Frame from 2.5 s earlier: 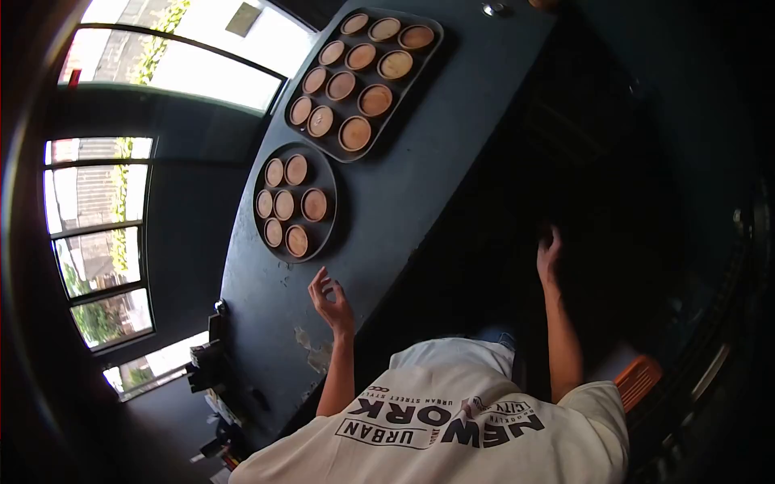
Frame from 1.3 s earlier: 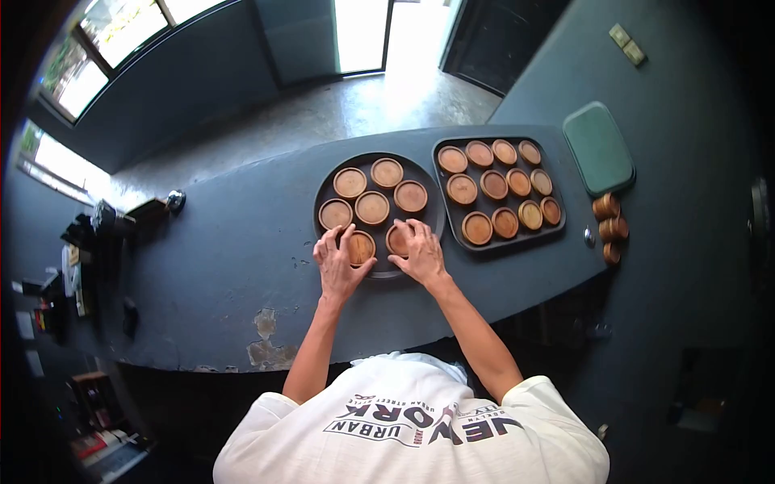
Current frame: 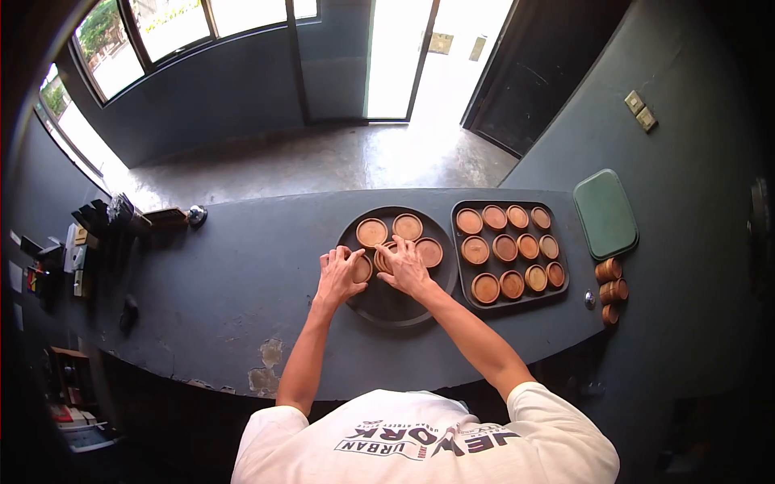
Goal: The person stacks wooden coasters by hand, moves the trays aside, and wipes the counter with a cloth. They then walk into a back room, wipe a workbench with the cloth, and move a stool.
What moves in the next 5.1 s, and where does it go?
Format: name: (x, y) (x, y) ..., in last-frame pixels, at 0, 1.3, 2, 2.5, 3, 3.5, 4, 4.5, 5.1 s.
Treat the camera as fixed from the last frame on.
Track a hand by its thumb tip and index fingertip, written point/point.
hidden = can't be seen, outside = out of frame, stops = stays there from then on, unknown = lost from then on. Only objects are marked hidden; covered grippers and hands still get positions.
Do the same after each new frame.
wooden coaster: (358, 267) (377, 331) (528, 343) (548, 347) (547, 351) (549, 352) (595, 332) (611, 314) (623, 270)
wooden coaster: hidden (371, 332) (523, 346) (545, 350) (544, 354) (548, 354) (597, 335) (616, 329) (625, 311)
small stack of wooden coasters: (387, 257) (481, 336) (615, 314) (619, 313) (627, 312) (633, 312) (635, 312) (635, 312) hidden
left hand: (364, 286)/(362, 248) (389, 348)/(385, 314) (530, 359)/(538, 319) (552, 363)/(558, 327) (550, 368)/(554, 332) (553, 367)/(558, 333) (601, 348)/(600, 321) (623, 327)/(616, 305) (623, 285)/(636, 263)
right hand: (383, 275)/(379, 246) (471, 346)/(482, 323) (607, 315)/(624, 308) (609, 310)/(624, 307) (621, 310)/(631, 306) (625, 315)/(636, 311) (602, 351)/(609, 324) (616, 336)/(623, 321) (620, 313)/(631, 313)

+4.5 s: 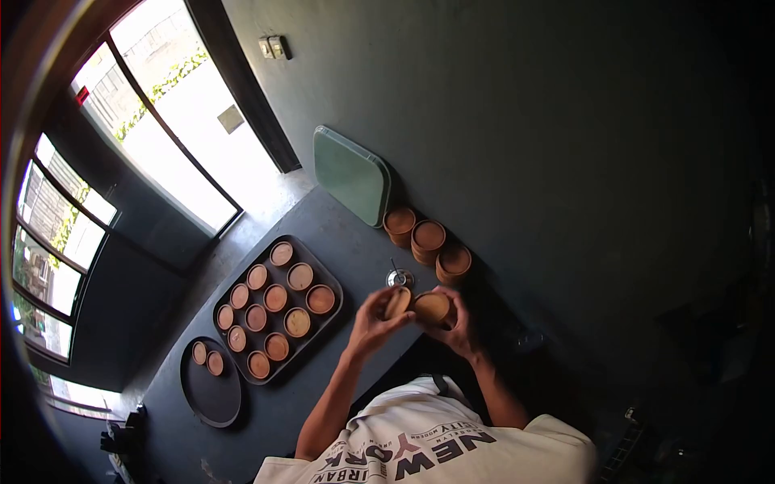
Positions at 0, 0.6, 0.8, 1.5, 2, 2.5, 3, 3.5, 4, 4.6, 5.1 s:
wooden coaster: (397, 304) (396, 223) (399, 221) stops
wooden coaster: (432, 309) (457, 258) (457, 258) (456, 258) (456, 257) (457, 257) (455, 261) (455, 261) (455, 261) hidden hidden
wooden coaster: (216, 363) (216, 363) (216, 363) (216, 363) (216, 363) (216, 363) (216, 363) (216, 363) (215, 363) (449, 269) (461, 257)
wooden coaster: (200, 352) (200, 352) (200, 352) (200, 352) (200, 352) (200, 352) (200, 352) (200, 352) (203, 351) (200, 350) (272, 265)
left hand: (414, 316)/(398, 286) (405, 244)/(402, 200) (409, 241)/(408, 204) (406, 231)/(413, 218) (407, 231)/(413, 218) (399, 233)/(402, 212) (284, 333)/(281, 325) (232, 401)/(226, 394) (211, 371)/(201, 340) (208, 350)/(195, 351) (279, 284)/(262, 270)
right hand: (423, 329)/(436, 291) (442, 272)/(461, 258) (441, 271)/(460, 257) (445, 269)/(459, 255) (446, 267)/(456, 255) (441, 270)/(456, 254) (385, 286)/(385, 271) (262, 364)/(244, 340) (218, 375)/(208, 363) (432, 276)/(450, 263) (447, 273)/(466, 251)

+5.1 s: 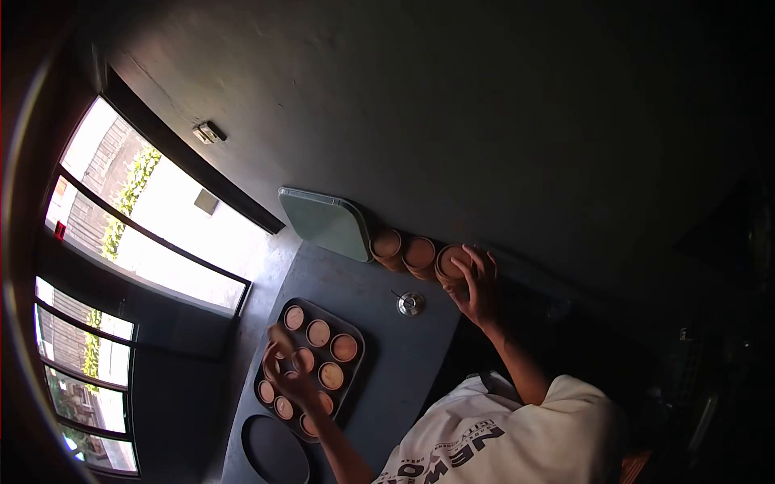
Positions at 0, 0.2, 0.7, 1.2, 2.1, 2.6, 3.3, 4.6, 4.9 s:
wooden coaster: (281, 340) (400, 265) (421, 243) (395, 259) hidden hidden hidden hidden hidden
wooden coaster: (344, 347) (344, 347) (344, 347) (344, 347) (384, 250) (384, 244) stops
light wooden coaster: (331, 375) (331, 375) (331, 375) (331, 375) (330, 375) (330, 376) (413, 250) stops
left hand: (295, 352)/(275, 346) (407, 288)/(389, 264) (429, 268)/(415, 251) (363, 334)/(355, 324) (342, 388)/(311, 367) (343, 387)/(314, 369) (424, 265)/(404, 233) (372, 347)/(371, 333) (393, 352)/(392, 338)
right hand: (445, 285)/(454, 258) (461, 282)/(467, 257) (477, 271)/(480, 255) (386, 317)/(376, 305) (374, 267)/(379, 250) (373, 260)/(374, 245) (460, 307)/(460, 300) (485, 285)/(481, 280) (508, 267)/(503, 262)

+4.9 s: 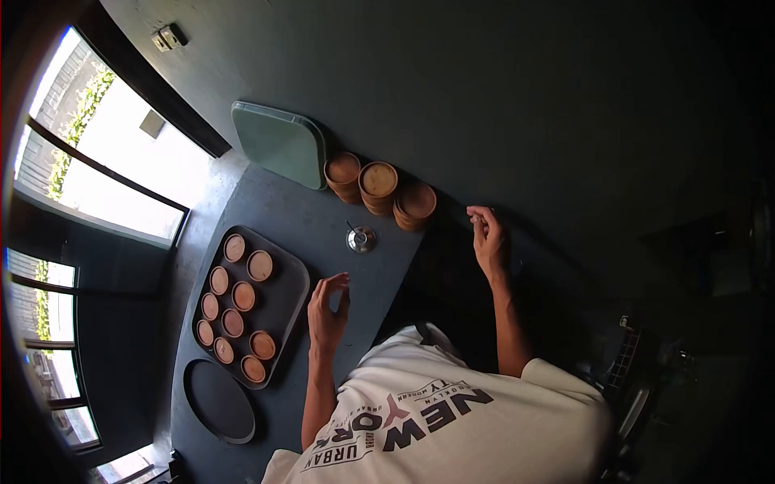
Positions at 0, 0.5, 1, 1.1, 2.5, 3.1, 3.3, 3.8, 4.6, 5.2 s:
wooden coaster: (259, 265) (259, 265) (259, 265) (259, 265) (259, 265) (272, 268) (373, 218) (413, 201) stops
wooden coaster: (253, 369) (253, 369) (253, 369) (253, 369) (253, 369) (249, 367) (247, 365) (247, 369) (340, 168) (340, 167)
left hand: (344, 291)/(345, 276) (342, 301)/(344, 287) (351, 304)/(354, 288) (353, 305)/(356, 289) (275, 350)/(268, 341) (275, 352)/(243, 344) (274, 361)/(242, 345) (260, 377)/(234, 354) (351, 181)/(340, 149) (259, 356)/(231, 350)
right hand: (475, 216)/(471, 209) (449, 271)/(451, 264) (453, 279)/(453, 280) (452, 279)/(452, 281) (344, 292)/(335, 283) (273, 288)/(263, 256) (354, 240)/(368, 210) (395, 215)/(410, 191) (419, 226)/(424, 212) (259, 331)/(242, 322)

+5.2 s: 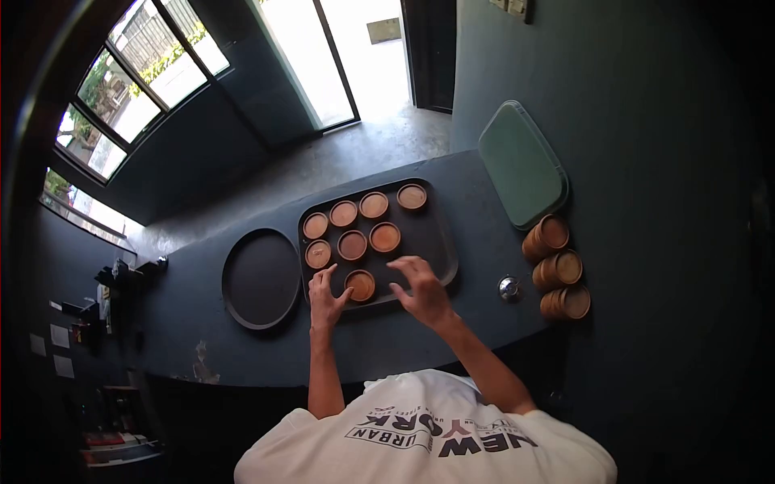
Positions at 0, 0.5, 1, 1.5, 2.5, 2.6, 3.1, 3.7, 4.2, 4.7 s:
wooden coaster: (360, 286) (367, 279) (581, 306) (578, 301) (579, 302) (579, 301) (579, 301) (579, 301) hidden hidden
wooden coaster: (318, 254) (318, 254) (319, 252) (516, 250) (572, 264) stops
dark wooden coaster: (352, 246) (352, 246) (352, 246) (352, 246) (352, 246) (352, 246) (352, 246) (424, 216) (550, 231) (556, 234)
wooden coaster: (385, 237) (385, 237) (385, 237) (385, 237) (385, 237) (385, 237) (385, 237) (408, 259) (576, 314) (582, 296)
left hand: (352, 291)/(334, 264) (326, 285)/(318, 265) (329, 264)/(315, 234) (515, 275)/(533, 236) (557, 281)/(579, 250) (519, 258)/(532, 237) (349, 255)/(336, 229) (431, 237)/(430, 195) (547, 251)/(567, 228) (551, 249)/(570, 233)
right hand: (396, 284)/(393, 264) (374, 295)/(355, 264) (568, 313)/(588, 305) (568, 308)/(586, 301) (570, 309)/(586, 301) (571, 311)/(590, 302) (384, 262)/(383, 229) (401, 271)/(410, 257) (562, 322)/(583, 315) (570, 302)/(591, 296)

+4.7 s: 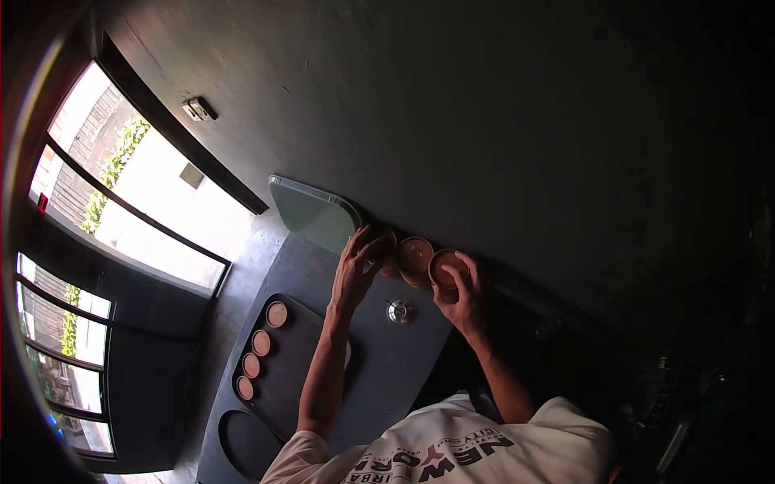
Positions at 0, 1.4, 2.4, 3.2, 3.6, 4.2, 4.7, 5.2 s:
wooden coaster: (276, 315) (276, 315) (305, 345) (451, 271) stops
wooden coaster: (245, 388) (244, 386) (254, 370) (251, 380) (267, 313) (414, 252) (412, 247) (407, 251)
wooden coaster: (251, 365) (251, 365) (257, 372) (253, 382) (270, 315) (376, 240) stops
left hand: (383, 264)/(383, 237) (266, 376)/(235, 364) (269, 376)/(246, 364) (261, 382)/(243, 376) (284, 325)/(261, 307) (373, 259)/(365, 235) (439, 257)/(430, 244) (405, 271)/(393, 238)
right hand: (438, 288)/(448, 267) (329, 352)/(328, 342) (307, 362)/(296, 342) (433, 295)/(454, 272) (404, 341)/(410, 323) (459, 322)/(461, 307) (454, 317)/(459, 308) (442, 300)/(446, 286)

